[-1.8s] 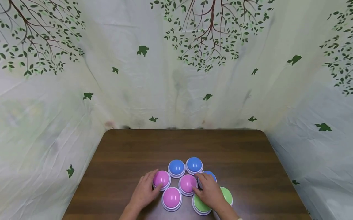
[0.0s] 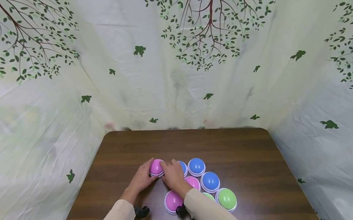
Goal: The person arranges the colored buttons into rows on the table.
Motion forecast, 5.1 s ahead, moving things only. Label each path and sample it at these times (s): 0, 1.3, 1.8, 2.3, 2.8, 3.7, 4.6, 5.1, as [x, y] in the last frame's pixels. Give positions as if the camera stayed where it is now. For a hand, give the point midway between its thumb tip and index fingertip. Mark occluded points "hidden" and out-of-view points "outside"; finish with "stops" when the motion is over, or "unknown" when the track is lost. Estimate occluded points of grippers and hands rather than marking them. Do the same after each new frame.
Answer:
blue button with white base: [210, 182] [210, 182] [210, 182] [210, 182] [210, 182] [214, 180] [223, 164] [222, 165]
left hand: [150, 167] [172, 166] [176, 165] [190, 161] [192, 162] [207, 178] [212, 163] [202, 166]
right hand: [157, 167] [176, 166] [184, 164] [194, 163] [197, 162] [209, 179] [220, 164] [219, 164]

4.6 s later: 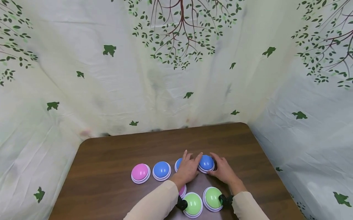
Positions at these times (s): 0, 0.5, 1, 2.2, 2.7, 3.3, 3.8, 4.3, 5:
pink button with white base: [161, 205] [161, 205] [160, 205] [137, 197] stops
pink button with white base: [180, 190] [180, 190] [180, 190] [180, 190] [180, 190] [175, 189] [159, 193] stops
left hand: [195, 162] [186, 167] [160, 201] [132, 196] [131, 196] [166, 191] [150, 195] [151, 194] [185, 203]
right hand: [204, 163] [202, 163] [162, 203] [134, 196] [148, 191] [171, 188] [155, 194] [157, 194] [186, 203]

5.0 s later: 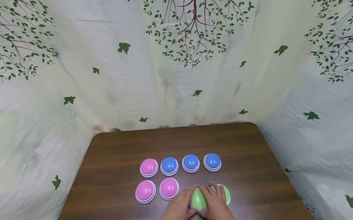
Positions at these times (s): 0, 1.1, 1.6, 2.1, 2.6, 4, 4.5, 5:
green button with white base: [199, 199] [193, 185] stops
green button with white base: [222, 194] [222, 194] [220, 195] [221, 195] [220, 185] stops
left hand: [193, 198] [187, 184] [209, 195] [211, 191] [208, 182] [168, 190] [164, 188] [162, 188]
right hand: [193, 199] [188, 184] [211, 192] [216, 194] [214, 184] [191, 188] [188, 185] [188, 174]

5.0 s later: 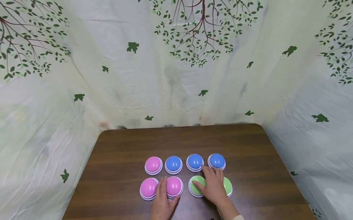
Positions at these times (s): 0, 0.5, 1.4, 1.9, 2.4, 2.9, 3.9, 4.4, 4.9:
left hand: [167, 185] [147, 186] [146, 187] [147, 187] [146, 186] [146, 187] [146, 187] [145, 187] [168, 187]
right hand: [192, 173] [188, 160] [188, 162] [190, 160] [209, 159] [210, 160] [210, 160] [191, 162] [187, 164]

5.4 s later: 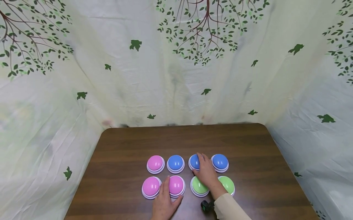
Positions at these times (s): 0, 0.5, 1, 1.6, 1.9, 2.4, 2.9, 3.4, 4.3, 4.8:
left hand: [170, 186] [170, 187] [170, 187] [148, 187] stops
right hand: [190, 161] [190, 161] [190, 162] [192, 175] [193, 184] [193, 184] [192, 185] [192, 186] [218, 183] [218, 185]

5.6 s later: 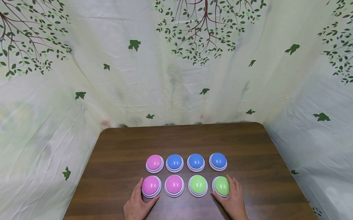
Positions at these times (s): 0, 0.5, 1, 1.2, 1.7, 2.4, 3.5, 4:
right hand: [214, 184] [215, 184] [215, 184] [215, 184] [219, 162] [214, 161] [214, 162] [205, 166]

